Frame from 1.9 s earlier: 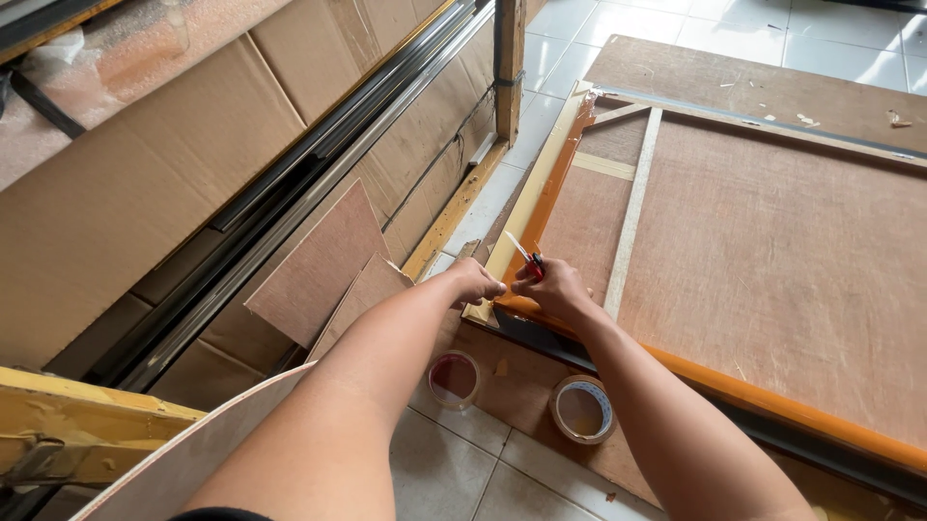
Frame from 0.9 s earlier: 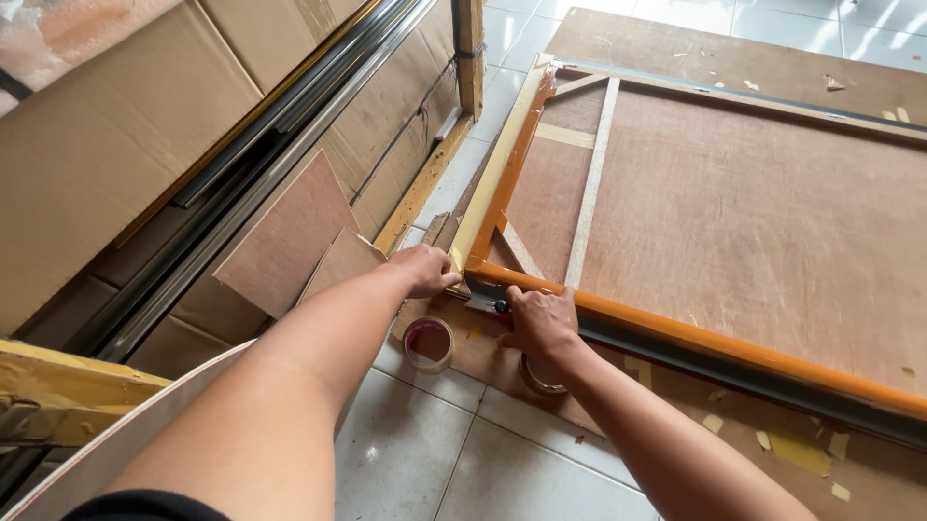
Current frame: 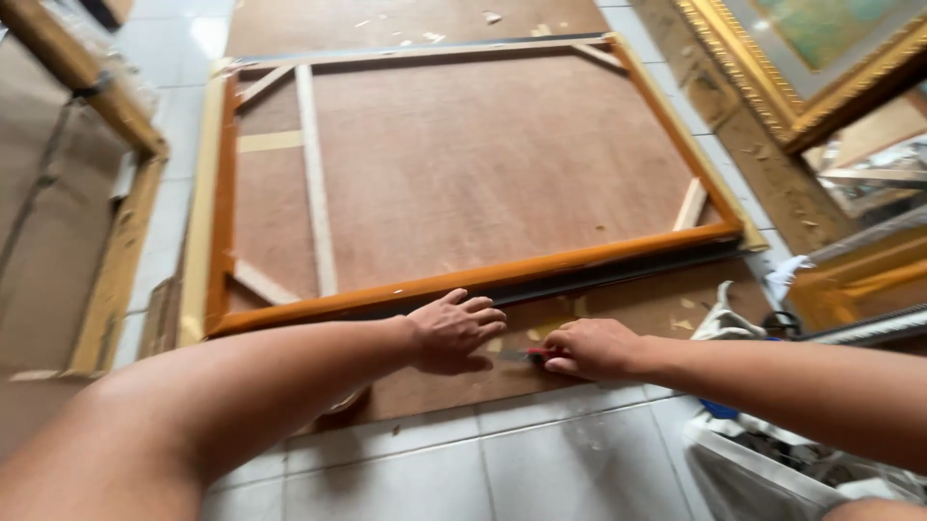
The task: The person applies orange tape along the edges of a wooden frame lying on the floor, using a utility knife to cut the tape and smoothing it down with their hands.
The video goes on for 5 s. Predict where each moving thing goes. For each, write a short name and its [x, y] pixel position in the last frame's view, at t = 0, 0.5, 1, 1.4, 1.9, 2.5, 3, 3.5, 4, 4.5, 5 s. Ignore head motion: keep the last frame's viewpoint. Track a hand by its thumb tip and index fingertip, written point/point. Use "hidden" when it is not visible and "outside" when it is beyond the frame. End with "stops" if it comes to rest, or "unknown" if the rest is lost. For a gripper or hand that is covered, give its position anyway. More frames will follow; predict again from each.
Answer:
red utility knife: [539, 353] [553, 367] stops
off-white cloth rag: [724, 321] [710, 343] [650, 268] [586, 273] [605, 264] [669, 249] [731, 232] [680, 246] [640, 256] [464, 285] [475, 287]
left hand: [489, 365]/[498, 332] [539, 324]/[572, 299] [537, 336]/[560, 294] [565, 337]/[580, 277] [601, 316]/[604, 262] [604, 303]/[613, 261] [615, 298]/[623, 256] [571, 306]/[583, 262] [429, 320]/[449, 267] [191, 290]/[168, 252] [196, 280]/[170, 309]
right hand: [551, 364]/[550, 352] [731, 332]/[724, 319] [640, 275]/[646, 269] [589, 300]/[573, 265] [585, 297]/[595, 253] [663, 271]/[661, 236] [727, 218]/[729, 237] [667, 257]/[681, 232] [624, 282]/[632, 244] [476, 309]/[461, 282] [472, 327]/[465, 283]

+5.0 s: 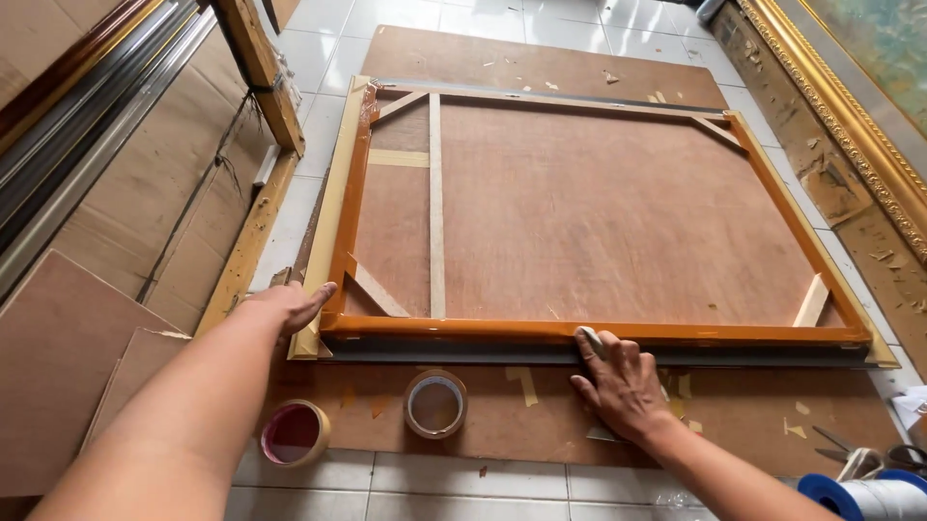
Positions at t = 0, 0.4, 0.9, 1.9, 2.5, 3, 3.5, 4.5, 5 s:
red utility knife: [632, 440] [632, 440] [632, 440] [632, 440] [632, 440] [632, 440] [632, 440] [480, 343] [464, 350]
off-white cloth rag: [591, 340] [453, 332] [597, 340] [458, 326] [464, 341] [467, 337] [483, 437] stops
left hand: [334, 276]/[294, 296] [331, 276]/[292, 298] [355, 320]/[286, 289] [330, 308]/[291, 307] [329, 309]/[285, 309] [353, 316]/[290, 307] [425, 355]/[440, 318] [403, 371]/[414, 325] [406, 370]/[423, 325]
right hand: [578, 379]/[578, 332] [447, 369]/[433, 331] [589, 400]/[583, 327] [453, 361]/[434, 317] [396, 339]/[376, 312] [401, 330]/[381, 306] [509, 418]/[485, 384] [460, 330]/[469, 358] [436, 344]/[462, 371]

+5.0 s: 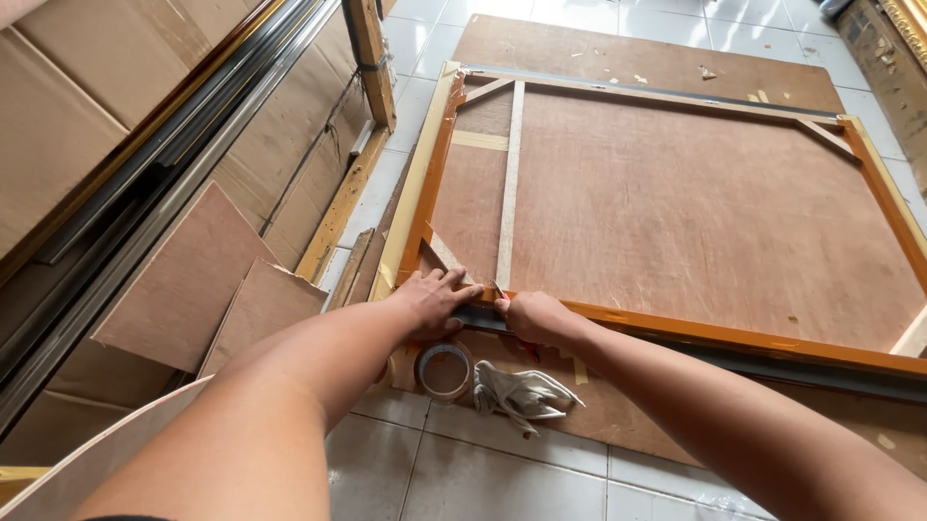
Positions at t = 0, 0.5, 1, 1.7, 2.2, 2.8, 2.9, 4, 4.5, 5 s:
red utility knife: [516, 318] [514, 325] [488, 330] [537, 313] [516, 326] [499, 339] [501, 347] [609, 310] [861, 376] outside
left hand: [461, 325]/[480, 288] [451, 297]/[471, 275] [443, 308]/[462, 278] [477, 320]/[492, 293] [416, 334]/[432, 281] [472, 331]/[469, 293] [481, 328]/[480, 295] [490, 298]/[495, 289] [516, 366]/[532, 315] [712, 404]/[710, 341]
right hand: [490, 304]/[511, 335] [497, 290]/[502, 330] [478, 298]/[480, 330] [531, 279]/[525, 308] [504, 302]/[505, 332] [490, 309]/[490, 337] [492, 318]/[491, 348] [590, 279]/[599, 312] [846, 361]/[850, 381] outside

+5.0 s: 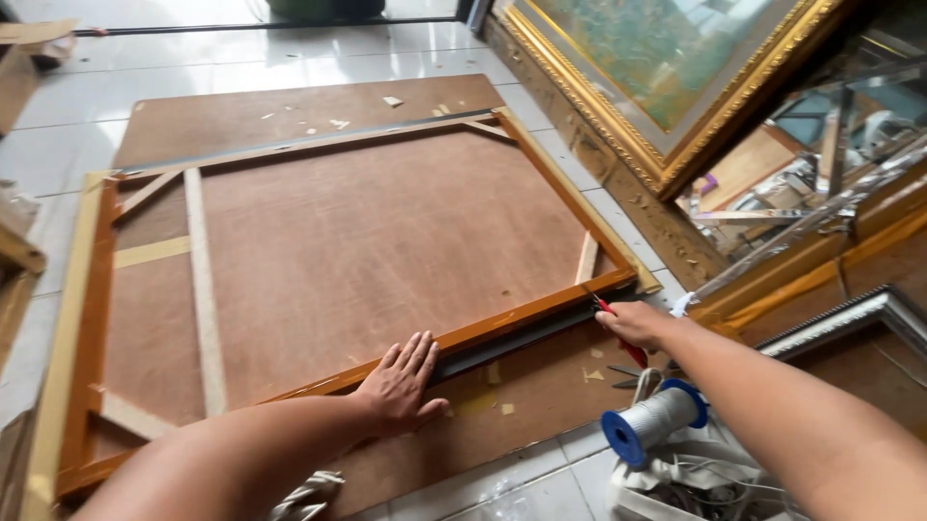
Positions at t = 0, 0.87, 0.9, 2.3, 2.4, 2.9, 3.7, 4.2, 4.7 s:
red utility knife: [617, 329] [628, 335] [629, 337] hidden hidden hidden [672, 338] stops
off-white cloth rag: [307, 496] hidden hidden [282, 425] [239, 445] [135, 480] [582, 307] [617, 295] [602, 317]
left hand: [452, 403]/[437, 344] [511, 347]/[515, 303] [509, 344]/[514, 304] [79, 497]/[73, 438] outside/[81, 456] [103, 489]/[95, 418] [502, 383]/[499, 329] [537, 365]/[531, 319] [514, 389]/[514, 338]
right hand: [598, 311]/[613, 329] [610, 337]/[617, 341] [610, 344]/[618, 345] [298, 439]/[259, 418] [254, 453]/[213, 437] [147, 480]/[100, 465] [595, 315]/[590, 298] [634, 307]/[624, 285] [619, 330]/[612, 306]

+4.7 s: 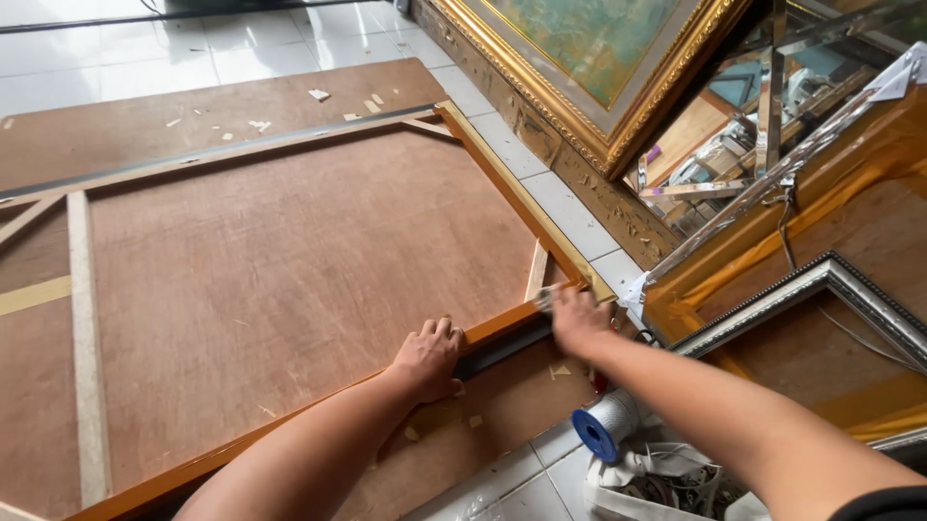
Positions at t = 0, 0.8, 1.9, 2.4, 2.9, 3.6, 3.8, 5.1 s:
off-white cloth rag: [547, 300] outside outside stops
roll of orange-brown tape: outside outside [176, 462] [252, 437] [273, 420] [287, 427] stops
left hand: [459, 391]/[454, 337] outside/[202, 494] [164, 495]/[178, 477] [262, 462]/[250, 459] [280, 455]/[264, 455] [302, 466]/[292, 461] [299, 465]/[285, 463] [292, 467]/[271, 468]
right hand: [565, 311]/[556, 287] outside [79, 468]/[142, 457] [227, 438]/[238, 399] [271, 450]/[273, 393] [290, 459]/[283, 403] [290, 458]/[283, 403] [295, 453]/[296, 403]

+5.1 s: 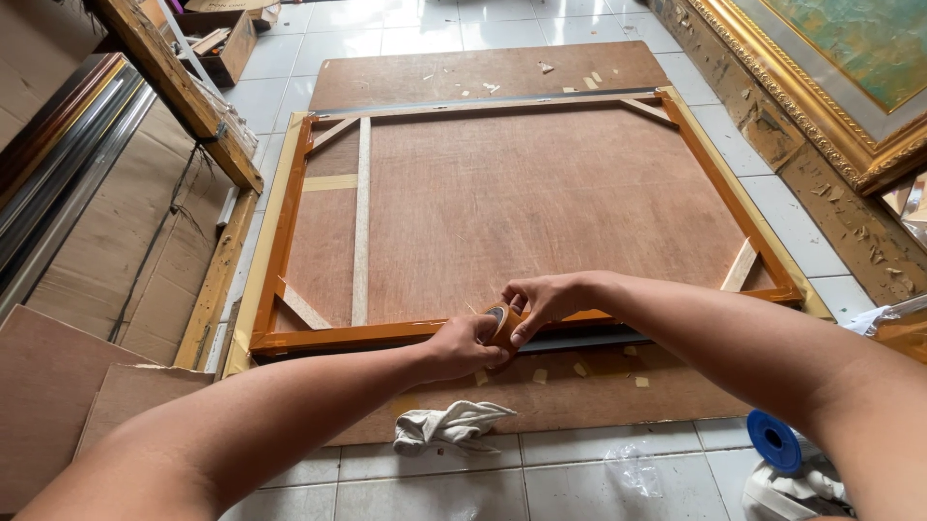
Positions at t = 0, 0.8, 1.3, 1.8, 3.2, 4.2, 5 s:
roll of orange-brown tape: [503, 327] [492, 321] [496, 320] [485, 317] [478, 330] [475, 328] [458, 329]
left hand: [503, 355]/[488, 351] [497, 353]/[477, 343] [500, 353]/[485, 343] [494, 348]/[479, 341] [471, 365]/[473, 356] [471, 365]/[463, 355] [457, 362]/[450, 352]
right hand: [510, 345]/[505, 313] [504, 345]/[489, 303] [508, 347]/[496, 311] [504, 336]/[491, 288] [512, 329]/[489, 291] [506, 305]/[494, 291] [514, 274]/[503, 268]

